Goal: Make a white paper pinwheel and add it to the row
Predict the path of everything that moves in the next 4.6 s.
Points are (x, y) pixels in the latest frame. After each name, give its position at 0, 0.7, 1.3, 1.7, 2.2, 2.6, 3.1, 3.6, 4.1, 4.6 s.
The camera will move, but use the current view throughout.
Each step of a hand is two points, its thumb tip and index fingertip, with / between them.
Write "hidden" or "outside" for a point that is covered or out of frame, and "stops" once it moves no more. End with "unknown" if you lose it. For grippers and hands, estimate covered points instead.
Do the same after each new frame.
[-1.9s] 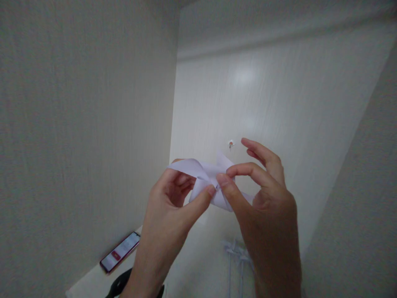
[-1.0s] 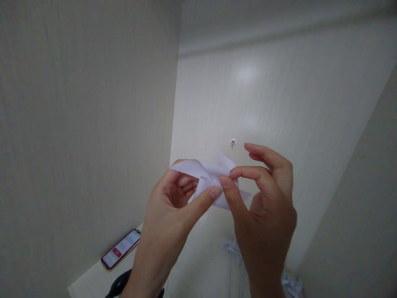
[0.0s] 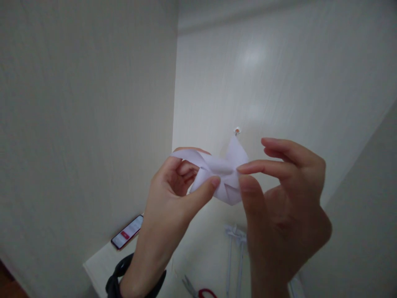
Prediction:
white paper pinwheel head: (220, 172) (202, 166) (203, 166) (203, 169) (205, 169) (206, 168) (208, 168) (208, 164) stops
cotton swab pin: hidden hidden hidden hidden (196, 205) (248, 187) (244, 179) (223, 177) (221, 181) (222, 180)
left hand: (222, 174)/(210, 156) (203, 168)/(195, 164) (206, 166)/(197, 160) (204, 168)/(200, 163) (205, 169)/(199, 163) (206, 169)/(200, 162) (207, 169)/(200, 159) (207, 168)/(202, 158) (204, 171)/(201, 160) (204, 171)/(202, 159)
right hand: (242, 173)/(240, 173) (195, 217)/(197, 215) (172, 262)/(174, 252) (167, 252)/(170, 242) (196, 208)/(194, 210) (243, 190)/(244, 183) (236, 179)/(247, 169) (225, 173)/(225, 178) (218, 173)/(219, 180) (223, 175)/(220, 179)

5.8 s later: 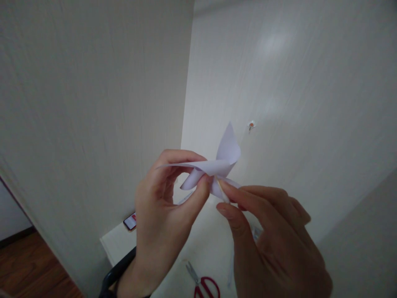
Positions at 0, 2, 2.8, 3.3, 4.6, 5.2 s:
white paper pinwheel head: (213, 168) (219, 191) (217, 178) (215, 171) (217, 177) (225, 187)
cotton swab pin: (223, 191) hidden (227, 195) (225, 188) (223, 191) (229, 208)
left hand: (208, 173)/(208, 163) (215, 194)/(214, 179) (209, 183)/(210, 176) (212, 178)/(209, 168) (219, 180)/(209, 170) (224, 189)/(209, 176)
right hand: (223, 195)/(223, 193) (224, 191)/(231, 208) (222, 191)/(231, 211) (230, 184)/(231, 199) (224, 197)/(247, 170) (228, 223)/(221, 182)

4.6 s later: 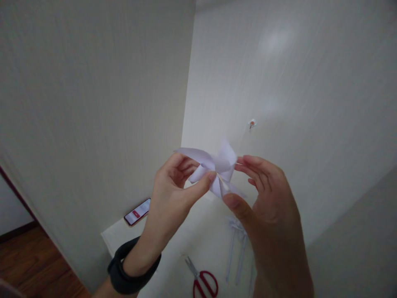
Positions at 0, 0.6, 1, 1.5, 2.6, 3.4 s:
white paper pinwheel head: (216, 169) (224, 177) (225, 181) (225, 181) (228, 183) (212, 181)
cotton swab pin: (222, 181) (227, 196) (225, 194) (225, 195) (225, 191) hidden
left hand: (219, 171)/(209, 162) (223, 180)/(208, 168) (222, 180)/(209, 167) (224, 184)/(209, 167) (228, 190)/(211, 169) (212, 184)/(206, 164)
right hand: (222, 186)/(245, 162) (225, 208)/(220, 174) (218, 202)/(219, 178) (216, 204)/(219, 178) (218, 194)/(221, 180) (205, 182)/(208, 174)

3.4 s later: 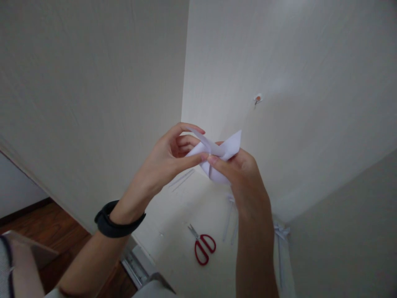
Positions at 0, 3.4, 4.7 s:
white paper pinwheel head: (214, 154) (184, 223) (176, 222)
left hand: (213, 157)/(207, 136) (178, 186)/(177, 183) (181, 185)/(180, 182)
right hand: (206, 156)/(209, 148) (181, 218)/(182, 218) (202, 247)/(202, 245)

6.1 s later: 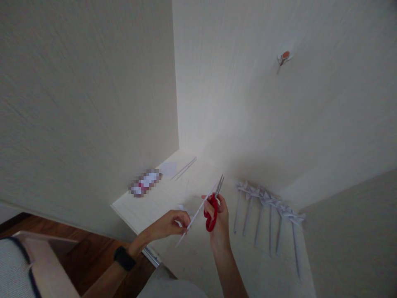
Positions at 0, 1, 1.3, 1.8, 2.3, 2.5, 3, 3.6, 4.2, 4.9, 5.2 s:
red-handled scissors: (214, 204) (225, 227) (220, 242) (219, 249) (217, 247) (217, 248) (219, 242) stops
rolled white paper stick: (196, 214) (185, 229) (179, 222) stops
left hand: (191, 233)/(188, 230) (193, 200)/(192, 204) (190, 198)/(189, 211) (191, 204)/(185, 202) (192, 205)/(188, 208) (191, 205)/(188, 207) (193, 206)/(190, 208) stops
right hand: (205, 199)/(212, 196) (212, 220)/(221, 207) (206, 240)/(215, 228) (207, 239)/(217, 236) (205, 240)/(216, 236) (206, 240)/(215, 236) (208, 245)/(217, 237) stops

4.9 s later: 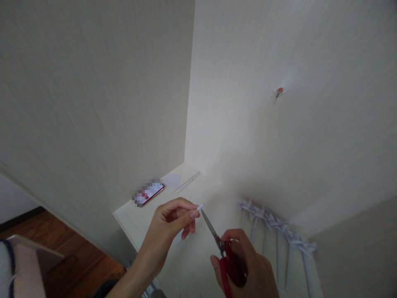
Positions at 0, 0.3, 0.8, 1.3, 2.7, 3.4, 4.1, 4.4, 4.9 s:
red-handled scissors: (224, 252) (224, 251) (224, 253) (224, 255) (228, 260) (228, 258) (232, 251) (233, 263) (233, 272)
left hand: (200, 209)/(199, 214) (202, 209)/(199, 215) (201, 212)/(198, 217) (200, 209)/(198, 217) (196, 210)/(196, 217) (198, 208)/(196, 220) (193, 207)/(190, 217) (193, 208)/(190, 219) (192, 210)/(189, 221)
right hand: (213, 257)/(220, 250) (213, 256)/(220, 249) (219, 254)/(222, 251) (217, 256)/(220, 252) (211, 260)/(224, 246) (208, 261)/(223, 248) (229, 246)/(222, 240) (242, 240)/(209, 250) (252, 271)/(207, 254)

